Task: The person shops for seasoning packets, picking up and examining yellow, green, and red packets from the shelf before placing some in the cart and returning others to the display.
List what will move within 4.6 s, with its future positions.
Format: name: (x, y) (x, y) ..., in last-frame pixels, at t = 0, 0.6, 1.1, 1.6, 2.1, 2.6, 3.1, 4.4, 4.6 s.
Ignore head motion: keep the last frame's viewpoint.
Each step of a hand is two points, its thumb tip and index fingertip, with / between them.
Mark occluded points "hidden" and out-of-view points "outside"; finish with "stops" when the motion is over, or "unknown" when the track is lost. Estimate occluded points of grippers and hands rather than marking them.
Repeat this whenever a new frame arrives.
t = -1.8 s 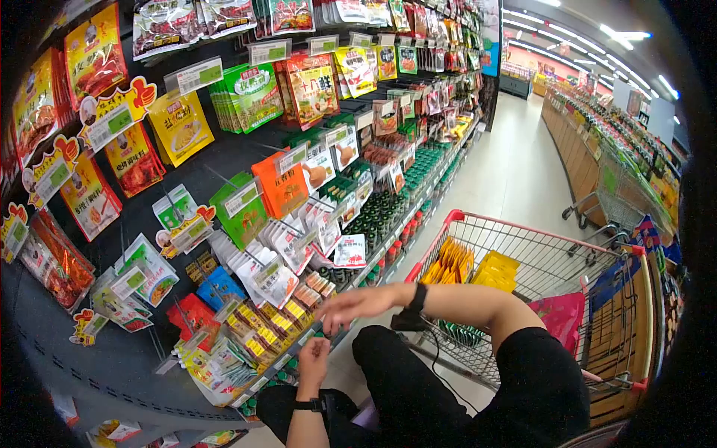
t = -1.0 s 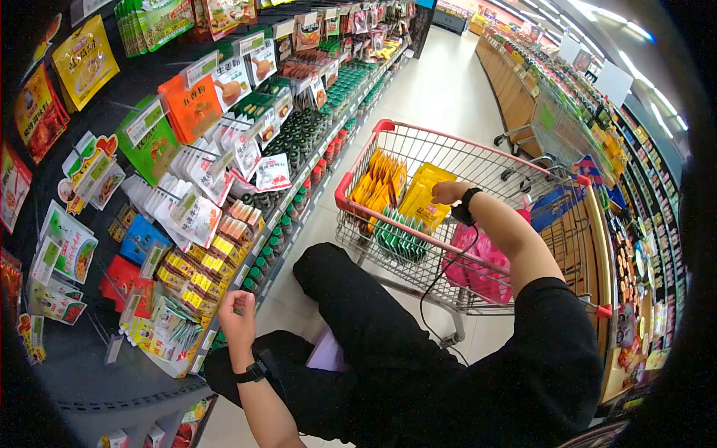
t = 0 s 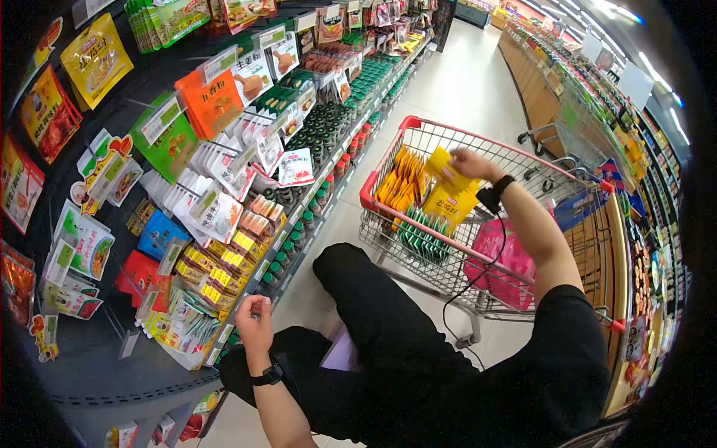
yellow seasoning packet: (447, 170) (279, 268) (258, 240) (263, 218) (257, 229) (259, 226) (245, 152) (135, 16) (138, 12)
left hand: (268, 300)/(266, 302) (281, 291)/(275, 281) (275, 257)/(272, 251) (275, 257)/(241, 250) (265, 269)/(265, 272) (274, 261)/(262, 258) (269, 268)/(254, 264) (294, 269)/(285, 262) (296, 271)/(287, 264)
right hand: (451, 164)/(449, 161) (281, 238)/(273, 232) (282, 232)/(282, 206) (283, 225)/(269, 223) (281, 228)/(273, 230) (279, 252)/(263, 246) (277, 165)/(269, 156) (151, 17)/(152, 24) (158, 11)/(158, 17)

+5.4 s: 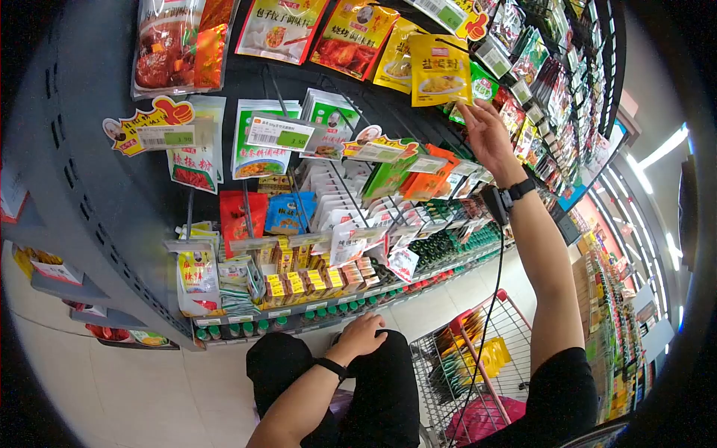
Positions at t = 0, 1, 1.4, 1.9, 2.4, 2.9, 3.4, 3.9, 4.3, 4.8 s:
yellow seasoning packet: (439, 71) (443, 85) (445, 91) stops
left hand: (385, 335)/(380, 325) (378, 336)/(375, 328) (385, 349)/(385, 339) (377, 356)/(376, 346) (377, 359)/(376, 348) (376, 359)/(375, 349) (375, 359)/(373, 350) (374, 360)/(371, 351) stops
right hand: (478, 107)/(476, 98) (525, 233)/(517, 231) (503, 362)/(501, 361) (483, 361)/(492, 356) (490, 362)/(493, 360) (490, 356)/(491, 354) (463, 351)/(459, 343) (463, 342)/(460, 340) (451, 352)/(450, 353) (508, 291)/(507, 293)

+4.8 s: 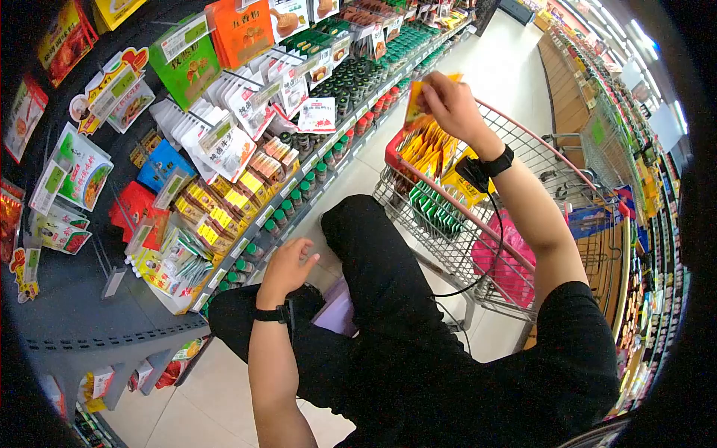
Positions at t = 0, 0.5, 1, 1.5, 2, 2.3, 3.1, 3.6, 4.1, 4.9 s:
orange and red seasoning packet: (423, 101) (301, 222) (288, 183) (269, 172) (257, 168) (240, 217) hidden hidden hidden hidden
left hand: (315, 257)/(308, 245) (221, 252)/(274, 216) (298, 209)/(284, 196) (336, 213)/(322, 187) (297, 216)/(261, 194) (302, 236)/(260, 207) unknown
right hand: (424, 87)/(427, 90) (307, 189)/(310, 185) (308, 160)/(301, 149) (295, 181)/(287, 180) (286, 178)/(273, 183) (303, 233)/(268, 216) (323, 248)/(308, 238) (329, 248)/(314, 235) stops

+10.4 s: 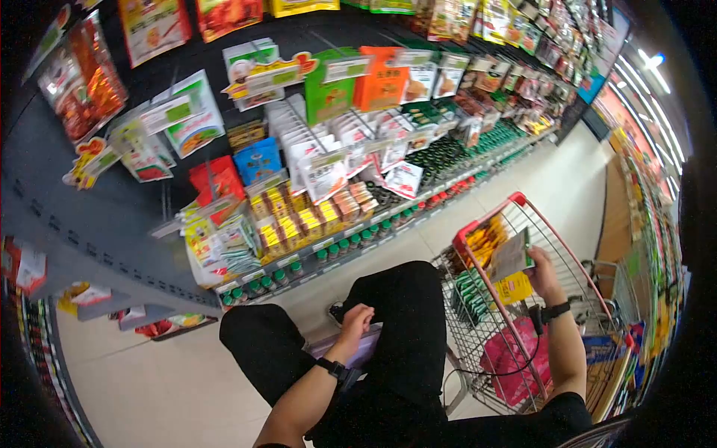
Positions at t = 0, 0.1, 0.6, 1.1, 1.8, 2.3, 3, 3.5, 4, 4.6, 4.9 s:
green and white seasoning packet: (510, 255) (511, 239) (348, 294) (341, 261) (350, 243) (344, 235) (353, 229) (348, 224) (280, 135) (282, 117) (280, 116)
left hand: (371, 309)/(370, 316) (376, 310)/(375, 317) (331, 284)/(371, 287) (344, 272)/(330, 253) (347, 256)/(348, 251) (354, 250)/(349, 241) (342, 256)/(340, 250) (348, 252)/(344, 248) (281, 160)/(276, 160) (281, 131)/(277, 133) (277, 132)/(275, 133)
right hand: (531, 251)/(525, 251) (530, 235)/(524, 237) (376, 271)/(380, 267) (374, 272)/(370, 256) (370, 252)/(361, 235) (372, 247)/(363, 242) (373, 253)/(368, 254) (369, 248)/(359, 241) (374, 245)/(365, 240) (371, 268)/(361, 253) (373, 271)/(363, 258)

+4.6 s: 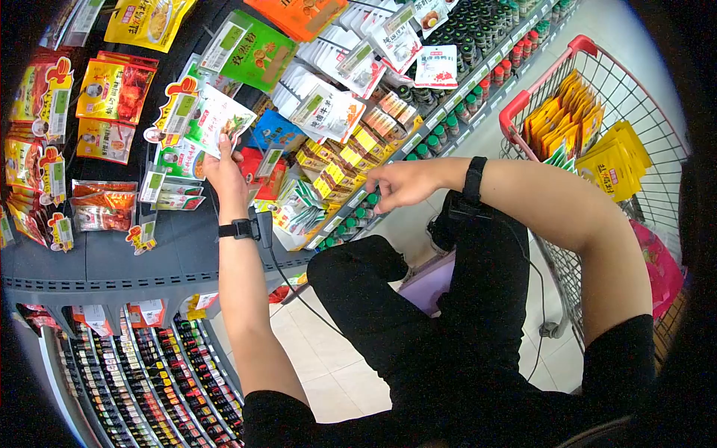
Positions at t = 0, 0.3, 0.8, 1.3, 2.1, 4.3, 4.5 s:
green and white seasoning packet: (218, 121) (220, 119) (220, 127) (214, 121) (208, 99) (205, 93) (205, 93)
left hand: (223, 134)/(227, 133) (226, 133)/(230, 130) (231, 142)/(229, 140) (218, 133)/(223, 129) (210, 117)/(216, 113) (392, 276)/(400, 284) (391, 278)/(399, 286)
right hand: (378, 210)/(374, 191) (383, 214)/(379, 195) (388, 218)/(385, 200) (393, 220)/(389, 201) (398, 224)/(393, 204) (592, 112)/(594, 122) (594, 108)/(593, 124)

